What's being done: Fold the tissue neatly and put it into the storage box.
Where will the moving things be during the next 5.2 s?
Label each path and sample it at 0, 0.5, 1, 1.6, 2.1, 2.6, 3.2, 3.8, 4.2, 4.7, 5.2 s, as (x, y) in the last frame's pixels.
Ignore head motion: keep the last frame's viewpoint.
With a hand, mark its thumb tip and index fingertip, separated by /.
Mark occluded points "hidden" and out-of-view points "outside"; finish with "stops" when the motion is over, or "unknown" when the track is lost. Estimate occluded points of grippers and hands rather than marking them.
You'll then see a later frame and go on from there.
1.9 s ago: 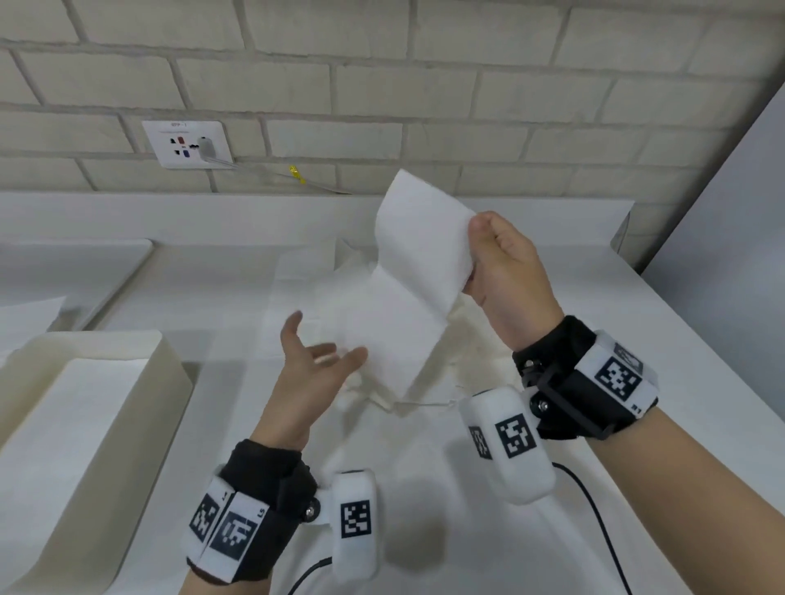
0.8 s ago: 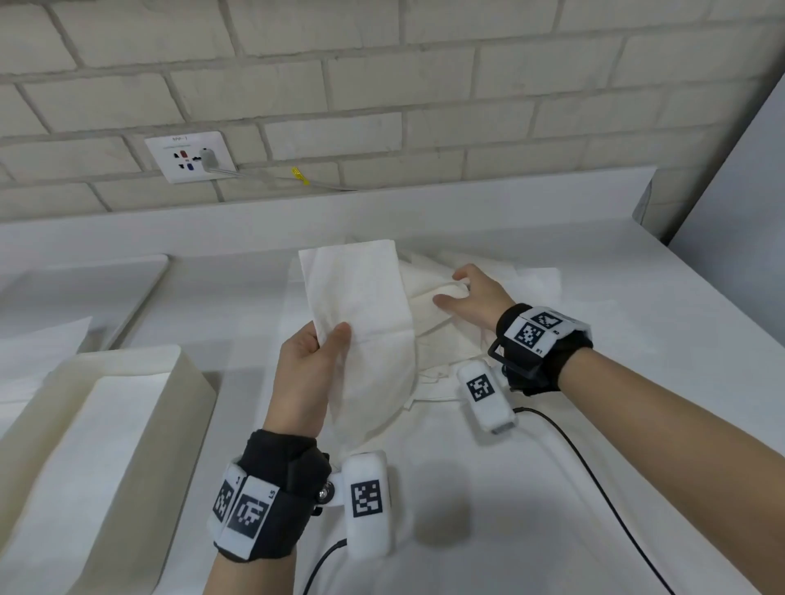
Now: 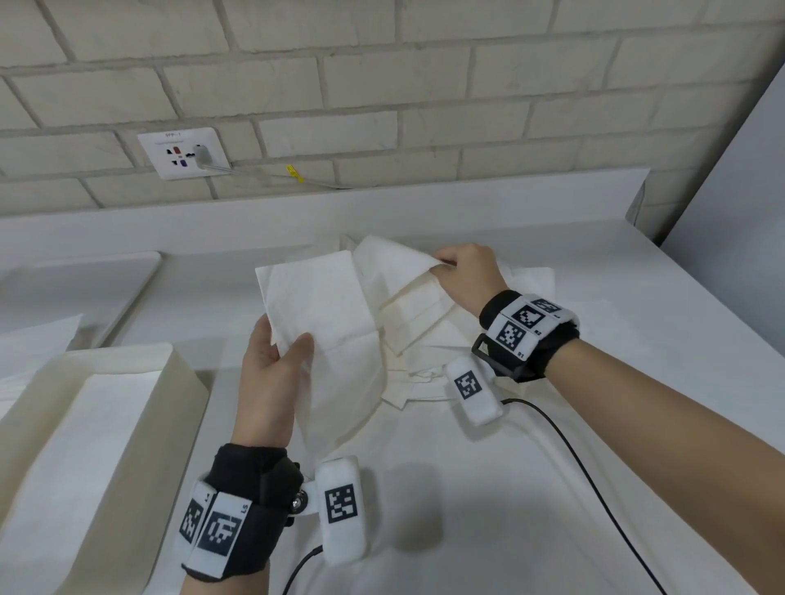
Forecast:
stack of white tissues: (329, 341) (335, 347) (378, 338) (378, 344) (385, 335) (378, 331) (400, 328) (403, 350) (397, 337) (362, 321) (324, 346)
left hand: (308, 335)/(299, 302) (309, 310)/(329, 301) (359, 312)/(361, 299) (357, 325)/(361, 315) (348, 310)/(369, 302) (342, 320)/(354, 315) (323, 298)/(379, 325) (356, 289)/(377, 303) (361, 297)/(383, 319) (356, 298)/(354, 284) (332, 376)/(306, 325)
right hand: (437, 264)/(429, 269) (439, 221)/(430, 233) (401, 278)/(380, 251) (372, 320)/(379, 272) (398, 270)/(380, 280) (394, 364)/(388, 250) (411, 294)/(404, 300) (409, 308)/(401, 320) (412, 283)/(402, 285) (378, 300)/(407, 269) (349, 338)/(345, 296)

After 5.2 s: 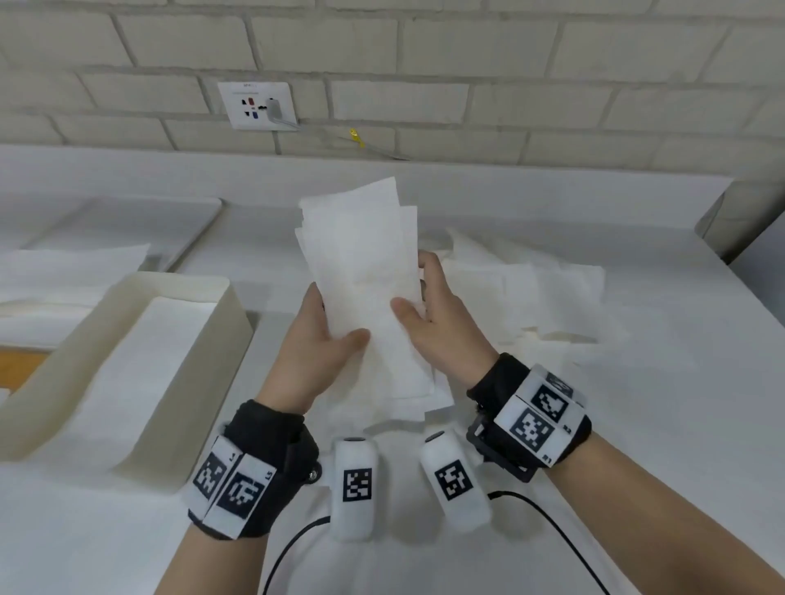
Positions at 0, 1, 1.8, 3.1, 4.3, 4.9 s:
stack of white tissues: (370, 301) (281, 292) (303, 284) (300, 287) (300, 269) (317, 294)
left hand: (375, 329)/(355, 279) (279, 311)/(242, 251) (282, 307)/(278, 273) (296, 309)/(241, 245) (293, 312)/(276, 276) (301, 289)/(282, 279)
right hand: (395, 296)/(397, 256) (311, 301)/(294, 228) (336, 273)/(340, 268) (319, 279)/(327, 263) (325, 291)/(333, 277) (326, 312)/(329, 281)

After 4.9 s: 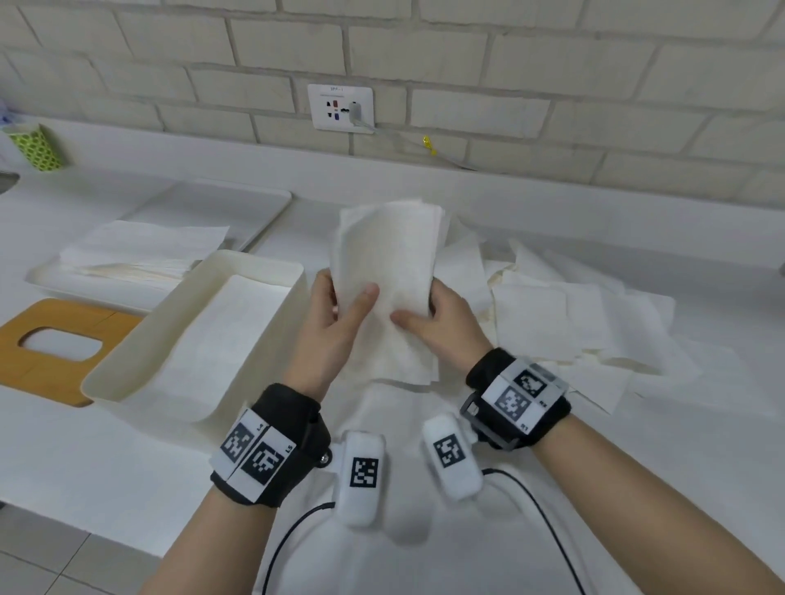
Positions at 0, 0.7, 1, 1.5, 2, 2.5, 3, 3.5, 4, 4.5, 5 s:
stack of white tissues: (389, 288) (383, 332) (372, 335) (388, 302) (372, 289) (376, 333) (277, 310) (229, 334) stops
left hand: (380, 281)/(360, 270) (360, 350)/(355, 322) (357, 350)/(354, 311) (376, 312)/(359, 288) (366, 311)/(347, 277) (366, 318)/(353, 297) (235, 344)/(242, 314) (172, 399)/(186, 359) (217, 386)/(230, 347) (236, 347)/(246, 332) (477, 361)/(475, 354)
right hand: (393, 307)/(398, 278) (435, 307)/(419, 302) (413, 325)/(403, 314) (408, 276)/(405, 271) (401, 282)/(400, 271) (392, 251)/(406, 232) (343, 223)/(318, 215) (287, 271)/(268, 277) (262, 306)/(243, 305) (265, 289)/(247, 273) (512, 393)/(509, 364)

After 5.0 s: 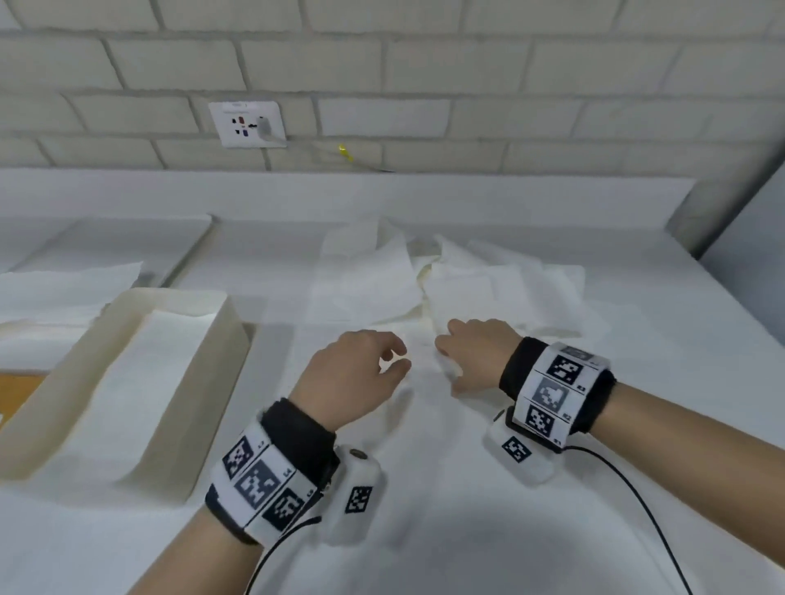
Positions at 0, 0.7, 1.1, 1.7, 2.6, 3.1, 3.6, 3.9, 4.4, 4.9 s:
stack of white tissues: (466, 307) (461, 339) (491, 323) (481, 285) (408, 300) (469, 309) (452, 313) (445, 315) (445, 323) (443, 335)
left hand: (409, 357)/(409, 350) (454, 355)/(457, 327) (465, 274)/(470, 270) (462, 263)/(456, 262) (362, 281)/(376, 277) (434, 253)/(475, 269) (421, 301)/(439, 293) (414, 315)/(428, 305) (414, 319)/(426, 308) (415, 323)/(398, 283)
right hand: (451, 380)/(446, 352) (476, 328)/(459, 330) (479, 286)/(474, 273) (499, 246)/(513, 222) (593, 190)/(588, 204) (481, 260)/(483, 273) (530, 280)/(545, 264) (524, 314)/(538, 273) (502, 318)/(527, 308) (518, 290)/(524, 289)

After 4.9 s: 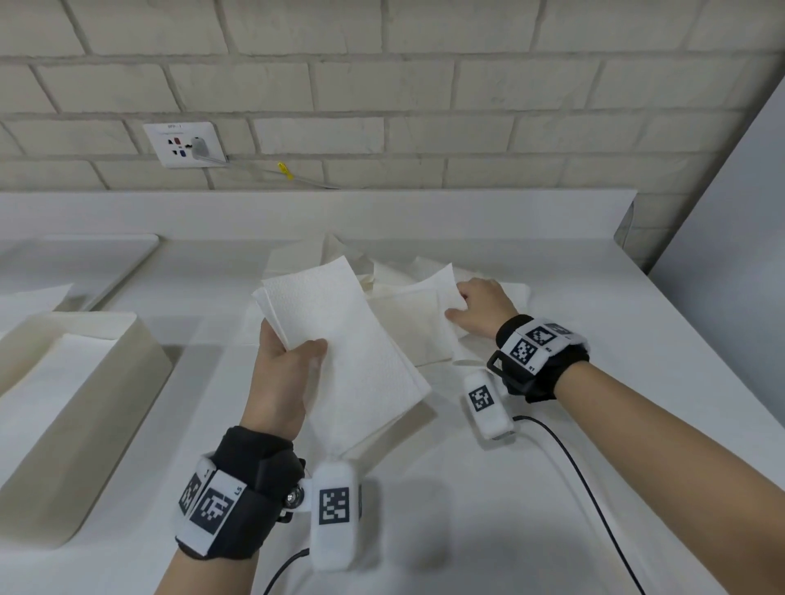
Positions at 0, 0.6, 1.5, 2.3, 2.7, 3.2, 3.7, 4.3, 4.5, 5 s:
stack of white tissues: (343, 356) (340, 360) (335, 354) (334, 349) (323, 328) (341, 317) (340, 327) (341, 329) (338, 335) (331, 351)
left hand: (324, 343)/(308, 301) (322, 351)/(313, 312) (329, 327)/(333, 297) (336, 294)/(338, 313) (346, 312)/(340, 277) (308, 278)/(315, 271) (295, 283)/(330, 276) (297, 265)/(339, 269) (268, 257)/(327, 270) (325, 304)/(337, 303)
right hand: (450, 305)/(457, 305) (457, 316)/(470, 315) (465, 203)/(456, 200) (444, 210)/(438, 211) (435, 231)/(426, 232) (392, 255)/(389, 231) (384, 243)/(381, 215) (325, 311)/(314, 257) (342, 287)/(312, 256) (384, 185)/(384, 200)

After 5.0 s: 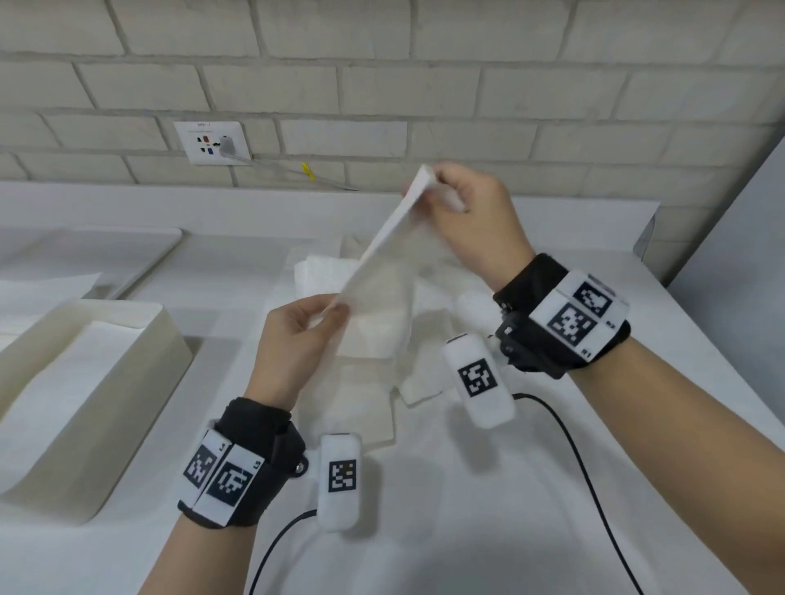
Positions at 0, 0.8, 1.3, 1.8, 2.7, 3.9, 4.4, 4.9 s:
stack of white tissues: (350, 350) (367, 327) (329, 328) (289, 340) (221, 325) (248, 319) (231, 337) (241, 365)
left hand: (346, 303)/(358, 302) (362, 293)/(368, 302) (316, 322)/(257, 241) (272, 363)/(258, 322) (212, 349)/(185, 308) (230, 343)/(209, 329) (201, 361)/(194, 336) (214, 378)/(218, 356)
right hand: (410, 189)/(409, 204) (368, 229)/(385, 211) (341, 298)/(363, 276) (302, 318)/(309, 313) (246, 320)/(254, 309) (250, 351)/(259, 319) (292, 304)/(271, 297) (289, 336)/(274, 332)

